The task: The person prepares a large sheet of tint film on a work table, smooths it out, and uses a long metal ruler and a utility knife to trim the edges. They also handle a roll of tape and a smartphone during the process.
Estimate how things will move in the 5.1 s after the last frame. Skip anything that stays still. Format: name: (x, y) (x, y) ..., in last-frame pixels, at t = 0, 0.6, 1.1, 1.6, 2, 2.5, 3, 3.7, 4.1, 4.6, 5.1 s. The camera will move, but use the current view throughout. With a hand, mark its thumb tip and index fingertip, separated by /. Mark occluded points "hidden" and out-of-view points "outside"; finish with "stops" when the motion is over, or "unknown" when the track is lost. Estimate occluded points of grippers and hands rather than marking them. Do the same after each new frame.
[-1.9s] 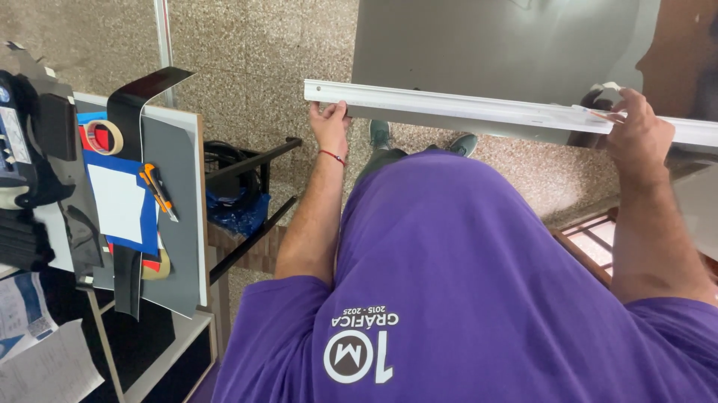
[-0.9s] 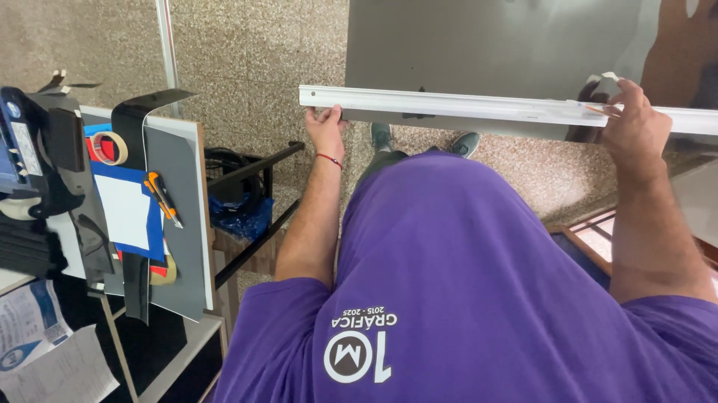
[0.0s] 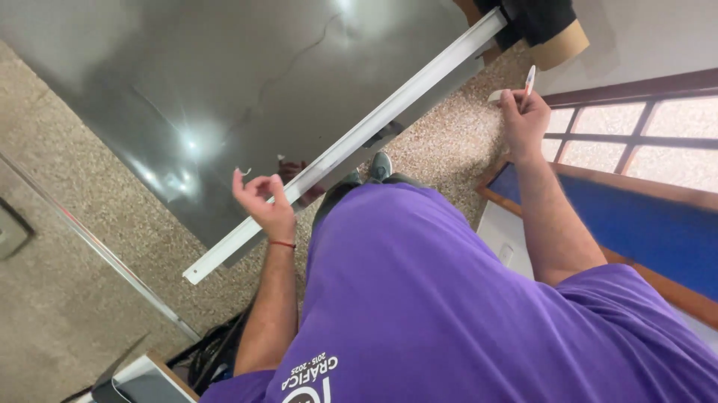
pen-shaped craft knife: (528, 85) (568, 69) (539, 73) (541, 77) (543, 73) (565, 81) (550, 70) (558, 69) (590, 44) outside outside
small strip of masking tape: (496, 95) (539, 76) (528, 73) (526, 74) (516, 81) hidden hidden (536, 72) (564, 52) outside outside
small strip of masking tape: hidden hidden hidden hidden (506, 61) (481, 64) (511, 74) (500, 65) (494, 60) (492, 54) outside
left hand: (275, 177)/(237, 173) (444, 111)/(426, 71) (500, 83)/(489, 45) (503, 82)/(498, 38) (491, 69)/(477, 34) (469, 73)/(447, 39) (497, 82)/(480, 42) (517, 81)/(503, 42) (491, 64)/(488, 59) (486, 62)/(487, 61) outside
right hand: (506, 91)/(504, 97) (537, 79)/(536, 83) (518, 86)/(517, 82) (510, 89)/(517, 75) (506, 86)/(506, 86) (531, 91)/(537, 86) (515, 94)/(521, 70) (527, 90)/(529, 80) (548, 62)/(557, 58) outside outside

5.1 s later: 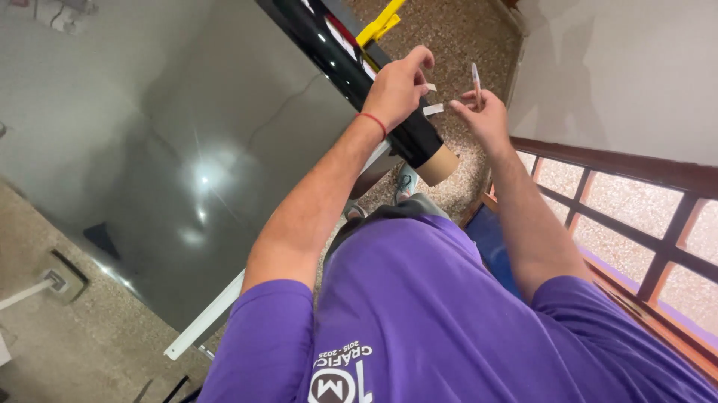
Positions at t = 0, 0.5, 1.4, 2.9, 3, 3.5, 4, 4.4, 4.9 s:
long metal ruler: (246, 269) (246, 269) (246, 269) (205, 321) (204, 324) (201, 327) (193, 336) stops
sheet of dark tint film: (168, 146) (168, 146) (168, 146) (200, 175) (200, 176) (202, 181) (202, 187) (206, 189) (209, 192)
black film roll on cardboard tube: (348, 67) (348, 67) (348, 67) (344, 59) (344, 64) (345, 82) (360, 69) (371, 70) (382, 73)
pen-shaped craft knife: (477, 84) (502, 154) (472, 118) (480, 137) (479, 141) (470, 151) (490, 141) (490, 137) (486, 128)
left hand: (422, 90)/(427, 75) (420, 77)/(424, 73) (255, 288)/(259, 291) (190, 315)/(193, 314) (189, 318)/(191, 316) (188, 322)/(192, 321) (182, 329)/(184, 326) (179, 330)/(183, 327) (176, 333)/(180, 329)
right hand: (450, 106)/(460, 101) (482, 165)/(484, 165) (452, 132)/(459, 128) (461, 138)/(462, 140) (460, 141)/(460, 139) (449, 150)/(448, 150) (459, 138)/(465, 143) (461, 140)/(468, 142) (460, 139)/(466, 137)

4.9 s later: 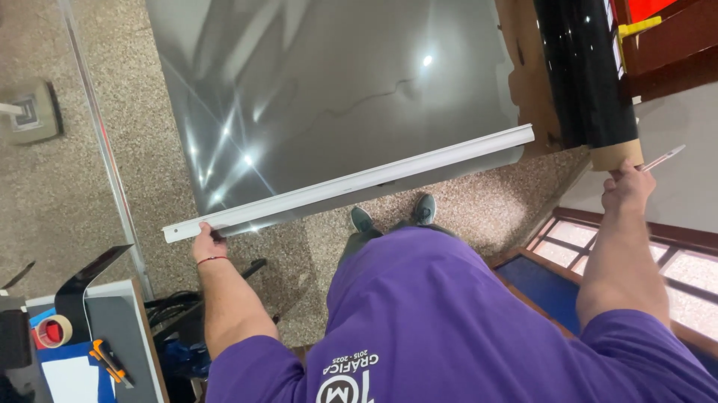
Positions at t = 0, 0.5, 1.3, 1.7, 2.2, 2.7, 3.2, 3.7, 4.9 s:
long metal ruler: (352, 182) (346, 188) (353, 183) (357, 176) (379, 180) (387, 180) (388, 178) (387, 178) (379, 187)
sheet of dark tint film: (342, 92) (338, 104) (340, 118) (341, 110) (344, 113) (351, 118) (351, 118) (351, 118) (327, 119)
black film roll on cardboard tube: (589, 73) (605, 102) (547, 99) stops
pen-shaped craft knife: (660, 159) (663, 163) (477, 148) (404, 152) (442, 156) (451, 155) (454, 154) (451, 155) (527, 169)
left hand: (200, 214)/(203, 214) (199, 217)/(200, 217) (203, 222)/(206, 219) (224, 221)/(211, 220) (223, 225)/(210, 220) (221, 227)/(208, 220) (220, 226)/(206, 216) (221, 226)/(206, 217) (197, 214)/(192, 212)
right hand: (622, 161)/(629, 161) (625, 161)/(627, 163) (477, 146)/(482, 139) (408, 152)/(412, 151) (444, 155)/(445, 155) (459, 158)/(454, 156) (461, 156)/(456, 154) (461, 157)/(455, 153) (506, 158)/(518, 168)

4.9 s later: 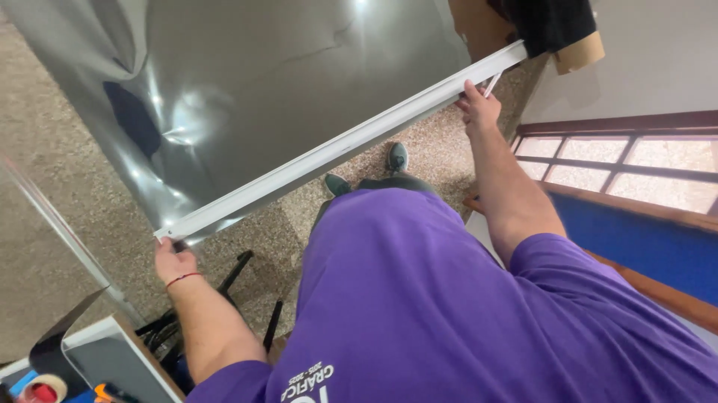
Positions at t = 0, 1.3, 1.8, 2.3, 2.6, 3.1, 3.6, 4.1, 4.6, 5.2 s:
long metal ruler: (346, 142) (342, 132) (346, 128) (344, 129) (342, 128) (338, 130) stops
sheet of dark tint film: (269, 78) (296, 81) (297, 71) (291, 76) (290, 77) (290, 80) (292, 84) (289, 89) (291, 90) (298, 91)
pen-shaped craft knife: (491, 85) (493, 67) (495, 63) (492, 62) (494, 58) (494, 57) (504, 55) (488, 62) (491, 63) (494, 64)
left hand: (155, 221)/(149, 221) (178, 216)/(172, 216) (182, 215)/(172, 214) (183, 212)/(171, 211) (187, 212)/(167, 213) (186, 214)/(163, 218) (187, 215)/(166, 218) (187, 216)/(164, 219) (184, 217)/(164, 221) (190, 217)/(168, 220)
right hand: (469, 78)/(481, 88) (462, 62)/(469, 76) (465, 62)/(469, 74) (462, 61)/(466, 70) (464, 56)/(467, 69) (465, 59)/(469, 71) (472, 52)/(483, 71) (467, 61)/(471, 72) (466, 64)/(471, 69) (466, 67)/(474, 71)

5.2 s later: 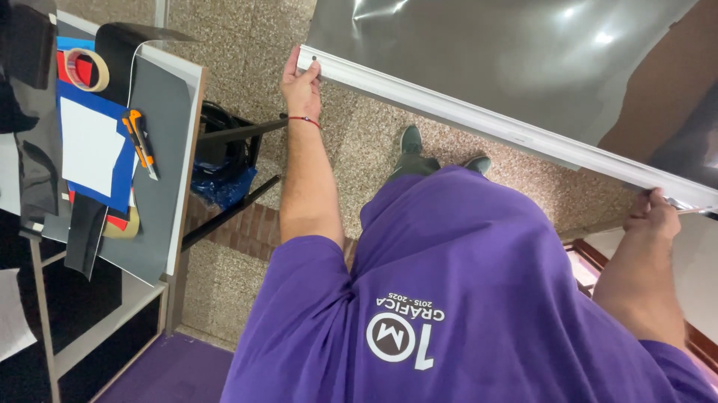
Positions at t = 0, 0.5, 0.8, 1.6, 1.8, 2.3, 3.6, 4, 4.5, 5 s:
long metal ruler: (510, 131) (485, 131) (482, 131) (493, 135) (496, 136) (508, 138) (560, 152) (550, 150) (544, 149) (544, 150)
sheet of dark tint film: (527, 62) (539, 49) (544, 40) (588, 47) (598, 48) (664, 57) outside stops
pen-shaped craft knife: (682, 207) (663, 215) (660, 212) (653, 210) (650, 209) (648, 207) outside (701, 231) (698, 219) (695, 217)
small strip of masking tape: hidden hidden hidden hidden hidden hidden outside (708, 224) (696, 215) (696, 214)
left hand: (319, 66)/(297, 48) (299, 66)/(277, 46) (291, 63)/(269, 43) (283, 56)/(281, 54) (289, 57)/(285, 60) (558, 172)/(564, 164) (587, 189)/(597, 168) (571, 184)/(589, 168) stops
right hand: (656, 185)/(659, 194) (647, 186)/(639, 196) (640, 185)/(635, 196) (637, 183)/(630, 198) (634, 182)/(627, 195) (637, 179)/(623, 190) outside (690, 223)/(695, 223) (686, 211)/(694, 214) (684, 213)/(691, 217)

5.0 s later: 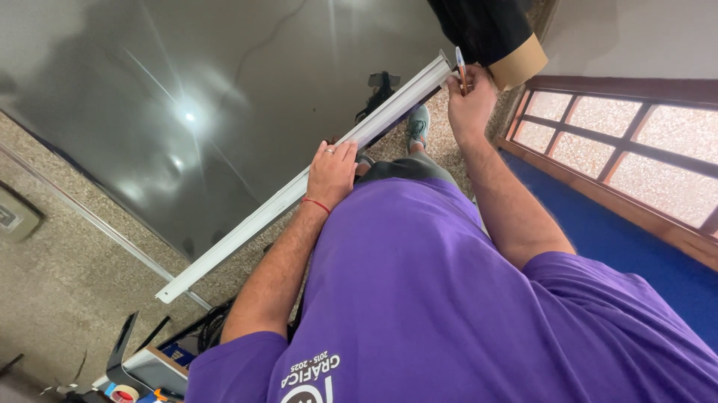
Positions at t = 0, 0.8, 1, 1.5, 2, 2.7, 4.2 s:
pen-shaped craft knife: (461, 68) (484, 82) (494, 122) (502, 79) (496, 78) (495, 81) (483, 80)
right hand: (450, 77)/(460, 72) (458, 82)/(462, 78) (491, 102)/(467, 102) (489, 85)/(473, 83) (486, 83)/(486, 80) (485, 84)/(484, 82) (455, 77)/(458, 81)

